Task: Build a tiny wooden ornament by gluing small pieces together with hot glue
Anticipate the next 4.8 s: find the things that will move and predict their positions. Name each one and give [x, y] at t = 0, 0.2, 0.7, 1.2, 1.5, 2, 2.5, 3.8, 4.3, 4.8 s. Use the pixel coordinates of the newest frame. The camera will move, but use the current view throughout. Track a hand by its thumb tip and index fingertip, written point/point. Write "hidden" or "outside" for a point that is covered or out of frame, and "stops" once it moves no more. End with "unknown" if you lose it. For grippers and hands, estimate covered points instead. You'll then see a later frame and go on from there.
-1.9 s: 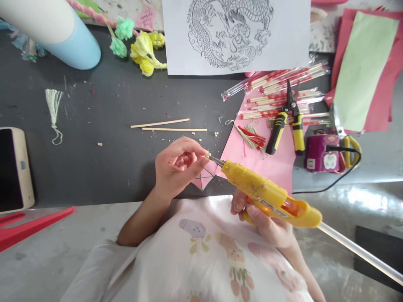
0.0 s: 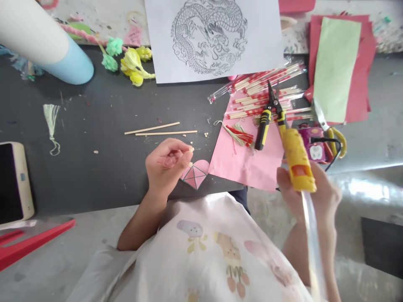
yellow hot glue gun: [297, 158] [296, 144] [284, 131] [286, 139] stops
tiny glued wooden ornament: [191, 149] [190, 147] [187, 146] [182, 151] [177, 154] [175, 158] [193, 172] [206, 179] stops
small cut wooden piece: [206, 135] [206, 135] [206, 135] [201, 137] [191, 141] [196, 152] [208, 166] [209, 178] [209, 180] hidden
left hand: [191, 151]/[188, 152] [189, 148]/[186, 149] [188, 148]/[184, 148] [184, 155]/[179, 153] [175, 157]/[174, 157] [175, 160]/[173, 161] [195, 177]/[191, 175] [208, 185]/[206, 180] [208, 188]/[206, 182] [209, 186]/[205, 183]
right hand: [278, 173]/[287, 163] [286, 159]/[307, 148] [279, 145]/[299, 136] [208, 135]/[204, 138] [198, 143]/[192, 142] [201, 153]/[196, 155] [215, 173]/[211, 171] [225, 181]/[226, 198] [218, 184]/[247, 202] [218, 184]/[232, 193]

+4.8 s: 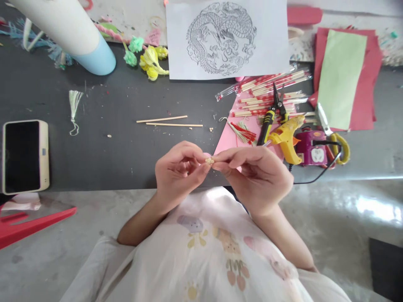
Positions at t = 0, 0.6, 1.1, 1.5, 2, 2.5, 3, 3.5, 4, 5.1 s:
tiny glued wooden ornament: [210, 161] [211, 160] [212, 162] [213, 166] [216, 170] [215, 171] [216, 167] [218, 160] [219, 162] [215, 161]
left hand: [211, 165]/[207, 163] [213, 166]/[210, 164] [216, 169]/[211, 165] [216, 173]/[213, 169] [219, 178]/[215, 168] [213, 172]/[217, 170] [216, 172]/[214, 167] [221, 164]/[215, 169] [221, 166]/[216, 172] [217, 161]/[213, 167]
right hand: [219, 164]/[232, 170] [222, 163]/[215, 164] [222, 163]/[215, 165] [219, 171]/[218, 168] [221, 171]/[221, 173] [223, 170]/[220, 172] [223, 166]/[220, 170] [223, 161]/[222, 161] [224, 165]/[218, 162] [219, 170]/[215, 160]

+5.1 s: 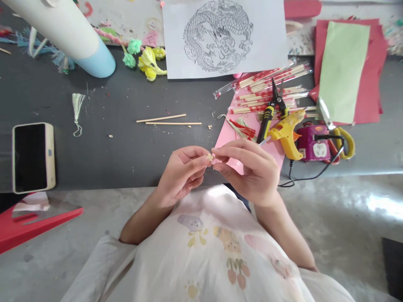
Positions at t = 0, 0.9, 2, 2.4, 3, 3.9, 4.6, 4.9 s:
tiny glued wooden ornament: [211, 157] [207, 155] [135, 136] [187, 150] [212, 156] [243, 166] [256, 173] [259, 174]
left hand: [213, 156]/[210, 163] [208, 157]/[204, 159] [138, 136]/[138, 141] [189, 152]/[185, 151] [213, 157]/[209, 157] [245, 168]/[241, 169] [256, 174]/[251, 176] [260, 174]/[254, 177]
right hand: [216, 165]/[211, 155] [220, 162]/[219, 164] [293, 168]/[300, 163] [255, 164]/[253, 164] [287, 168]/[283, 169] [268, 171]/[265, 169] [265, 178]/[264, 180] [265, 179]/[273, 180]

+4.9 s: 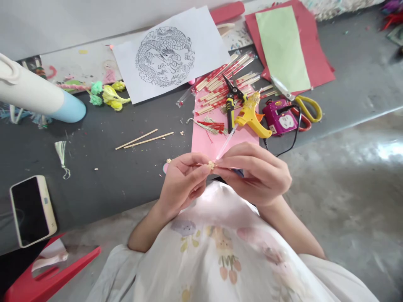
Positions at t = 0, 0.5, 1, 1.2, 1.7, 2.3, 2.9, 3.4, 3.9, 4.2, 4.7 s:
tiny glued wooden ornament: [211, 165] [210, 164] [211, 165] [211, 165] [209, 164] [194, 153] [151, 148] [195, 159] [200, 162] [200, 164] [201, 169]
left hand: [211, 165]/[211, 169] [210, 169]/[209, 164] [211, 171]/[209, 162] [211, 171]/[211, 164] [211, 171]/[207, 163] [195, 156]/[192, 153] [153, 149]/[151, 150] [197, 163]/[193, 161] [199, 167]/[200, 161] [198, 168]/[199, 160] [200, 171]/[204, 165]
right hand: [218, 168]/[217, 167] [213, 170]/[214, 166] [215, 167]/[215, 167] [215, 167]/[214, 167] [216, 165]/[212, 166] [228, 149]/[227, 154] [248, 148]/[249, 152] [224, 153]/[225, 160] [201, 164]/[199, 165] [201, 166]/[201, 168] [199, 174]/[204, 174]

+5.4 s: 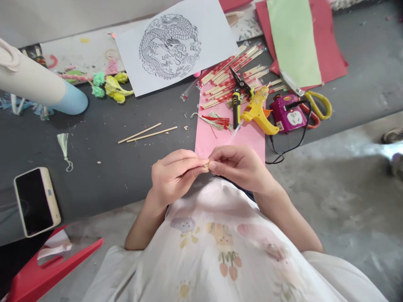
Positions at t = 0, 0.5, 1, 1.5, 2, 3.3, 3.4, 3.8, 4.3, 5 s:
tiny glued wooden ornament: [207, 166] [207, 166] [206, 166] [201, 162] [197, 154] [170, 165] [170, 166] [173, 164] [180, 163] [193, 156]
left hand: [206, 167]/[210, 165] [205, 166]/[208, 161] [207, 170]/[207, 165] [199, 166]/[199, 162] [194, 159]/[194, 155] [170, 168]/[169, 166] [170, 168]/[169, 167] [173, 168]/[172, 165] [180, 166]/[180, 164] [192, 160]/[191, 157]
right hand: [205, 171]/[208, 170] [208, 167]/[210, 170] [206, 167]/[208, 170] [204, 158]/[204, 164] [255, 131]/[251, 127] [187, 129]/[189, 132] [187, 128]/[188, 132] [203, 132]/[203, 136] [216, 136]/[214, 139] [254, 123]/[268, 111]

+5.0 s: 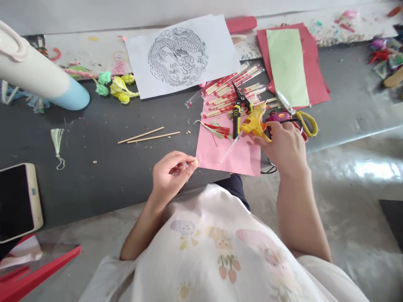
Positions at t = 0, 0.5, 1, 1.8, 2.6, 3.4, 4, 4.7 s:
yellow hot glue gun: [255, 121] [255, 120] [301, 126] [244, 172] [242, 173] [243, 173] [244, 175] hidden
tiny glued wooden ornament: [196, 162] [196, 164] [192, 155] [188, 151] [189, 152] [190, 152] [189, 153] [186, 148]
left hand: [195, 166]/[195, 163] [195, 168]/[195, 164] [192, 161]/[191, 156] [188, 156]/[187, 150] [190, 156]/[189, 152] [191, 157]/[189, 152] [191, 154]/[190, 152] [187, 153]/[185, 148]
right hand: [252, 135]/[265, 125] [256, 134]/[262, 128] [275, 145]/[278, 134] [237, 188]/[228, 191] [232, 191]/[227, 194] [234, 191]/[232, 199] [233, 191]/[231, 198] unknown

